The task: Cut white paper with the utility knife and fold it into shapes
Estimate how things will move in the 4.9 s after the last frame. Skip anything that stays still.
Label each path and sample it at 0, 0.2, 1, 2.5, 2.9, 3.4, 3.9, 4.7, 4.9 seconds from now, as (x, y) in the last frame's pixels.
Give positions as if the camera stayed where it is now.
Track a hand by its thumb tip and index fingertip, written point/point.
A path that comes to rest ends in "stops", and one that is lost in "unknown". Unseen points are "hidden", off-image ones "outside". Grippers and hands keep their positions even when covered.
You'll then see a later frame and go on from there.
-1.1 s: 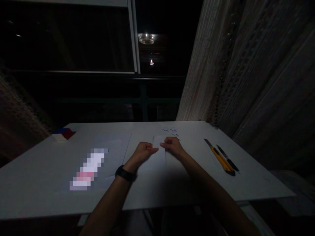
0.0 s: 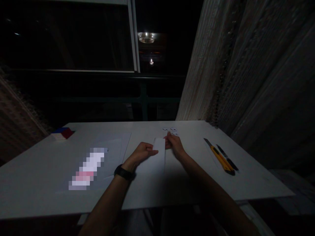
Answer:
folded white paper sheet: (157, 156) (158, 156) (154, 153) (154, 149) (165, 160) (168, 162) (178, 155) (168, 163) (166, 163)
left hand: (160, 152)/(157, 154) (160, 153)/(153, 155) (156, 145)/(154, 148) (143, 137)/(142, 138) (156, 150)/(155, 153) (160, 156)/(156, 160) (156, 155)/(156, 157) (161, 154)/(160, 153) (160, 153)/(159, 152)
right hand: (166, 134)/(165, 141) (161, 139)/(166, 145) (159, 139)/(163, 147) (164, 139)/(163, 140) (167, 147)/(169, 147) (166, 149)/(168, 149) (178, 142)/(179, 142) (164, 153)/(163, 153) (165, 153)/(164, 153)

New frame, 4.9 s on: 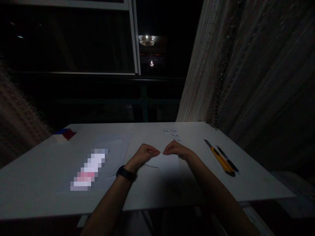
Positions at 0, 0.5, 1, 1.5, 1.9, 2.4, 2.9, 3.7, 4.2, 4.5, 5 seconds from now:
folded white paper sheet: (166, 165) (159, 156) (164, 167) (165, 162) (174, 153) (163, 162) (161, 153) (165, 146) (166, 157) (161, 161) (154, 161)
yellow utility knife: (220, 159) (220, 159) (220, 159) (220, 159) (220, 159) (220, 159) (220, 159) (220, 159) (220, 159) (220, 159) (216, 154)
left hand: (160, 154)/(159, 154) (150, 147)/(150, 147) (157, 157)/(157, 158) (158, 156)/(154, 159) (153, 152)/(154, 153) (161, 154)/(159, 156) (155, 149)/(155, 150) (155, 148)/(153, 148) (164, 181)/(165, 158) (156, 180)/(160, 169) (147, 169)/(145, 178)
right hand: (165, 155)/(164, 154) (172, 143)/(171, 147) (162, 153)/(165, 154) (165, 148)/(168, 149) (175, 140)/(177, 141) (164, 148)/(166, 149) unknown

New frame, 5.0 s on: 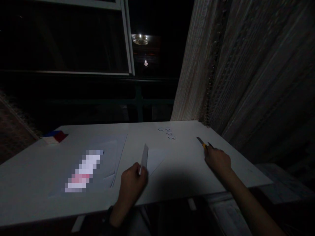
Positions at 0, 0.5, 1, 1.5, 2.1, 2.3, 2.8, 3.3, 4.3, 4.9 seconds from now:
folded white paper sheet: (150, 159) (147, 160) (156, 161) (161, 160) (161, 158) (157, 159) (158, 160) (148, 156) stops
yellow utility knife: (207, 150) (179, 151) (168, 156) (176, 159) (175, 160) (175, 160) (175, 163) (175, 164) hidden hidden
white paper strip: hidden hidden hidden hidden hidden hidden hidden (155, 114) (133, 126) (133, 124)
left hand: (143, 167)/(141, 176) (142, 167)/(140, 179) (168, 172)/(172, 172) (161, 157)/(162, 150) (163, 161)/(160, 157) (155, 172)/(156, 172) (155, 161)/(154, 160) (158, 161)/(166, 156) (161, 168)/(166, 156) unknown
right hand: (207, 152)/(208, 151) (186, 157)/(182, 151) (173, 159)/(169, 154) (178, 162)/(173, 157) (177, 162)/(173, 158) (176, 162)/(173, 158) (177, 165)/(172, 162) (176, 167)/(172, 162) (141, 129)/(138, 126) (140, 127)/(140, 127)

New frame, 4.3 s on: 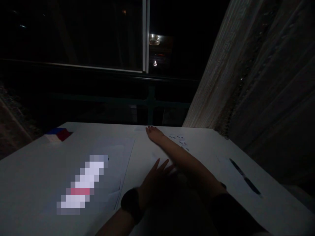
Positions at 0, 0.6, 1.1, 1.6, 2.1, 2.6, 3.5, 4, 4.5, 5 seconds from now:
yellow utility knife: hidden hidden hidden (201, 187) (201, 187) (201, 187) (201, 187) (201, 187) (187, 178) (186, 177)
black pen: (245, 177) (245, 177) (245, 177) (245, 177) (245, 177) (244, 169) (246, 163) (237, 172) stops
white paper strip: (143, 130) (142, 127) (142, 128) (147, 129) (193, 147) (229, 173) (236, 175) (234, 176) (236, 176) (236, 176)
right hand: (151, 133)/(147, 129) (149, 131)/(149, 131) (149, 131)/(148, 131) (157, 134)/(154, 131) (205, 165)/(201, 158) (245, 171)/(248, 177) (245, 163)/(245, 169) (235, 169)/(240, 174) (203, 186)/(199, 177) (195, 186)/(192, 177)

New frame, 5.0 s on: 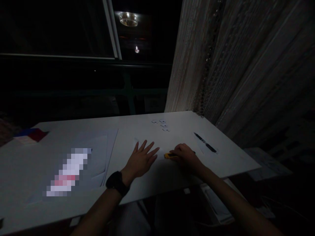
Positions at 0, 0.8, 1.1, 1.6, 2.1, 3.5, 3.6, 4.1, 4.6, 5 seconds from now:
folded white paper sheet: (154, 157) (154, 157) (154, 157) (154, 157) (154, 157) (154, 157) (154, 157) (147, 162) hidden hidden
yellow utility knife: (170, 156) (170, 159) (170, 159) (174, 162) (173, 163) (171, 164) (171, 164) (170, 164) (168, 163) (167, 164)
left hand: (155, 159)/(160, 149) (158, 160)/(164, 151) (158, 160)/(164, 151) (158, 160)/(164, 151) (157, 159)/(162, 149) (147, 157)/(151, 147) unknown
right hand: (172, 158)/(170, 153) (170, 161)/(169, 157) (170, 162)/(169, 158) (175, 163)/(174, 162) (174, 164)/(174, 164) (173, 165)/(175, 167) (173, 164)/(175, 168) (166, 166)/(163, 159) (167, 166)/(168, 166) (166, 163)/(167, 166)

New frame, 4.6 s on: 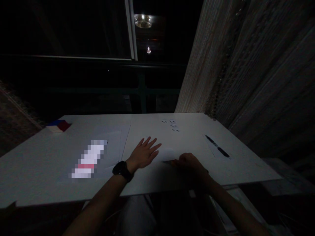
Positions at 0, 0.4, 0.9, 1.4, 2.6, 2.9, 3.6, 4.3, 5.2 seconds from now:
folded white paper sheet: hidden hidden hidden (162, 154) (160, 155) (159, 155) (159, 156) (156, 163) (155, 163)
yellow utility knife: (176, 163) (174, 163) (172, 164) (172, 165) (179, 156) (179, 157) (178, 156) (176, 158) (172, 166)
right hand: (177, 165)/(177, 165) (176, 161)/(176, 164) (175, 165)/(172, 165) (174, 166)/(170, 164) (180, 157)/(173, 155) (176, 157)/(172, 151) (175, 159)/(173, 154) (175, 161)/(171, 156) (179, 166)/(173, 165)

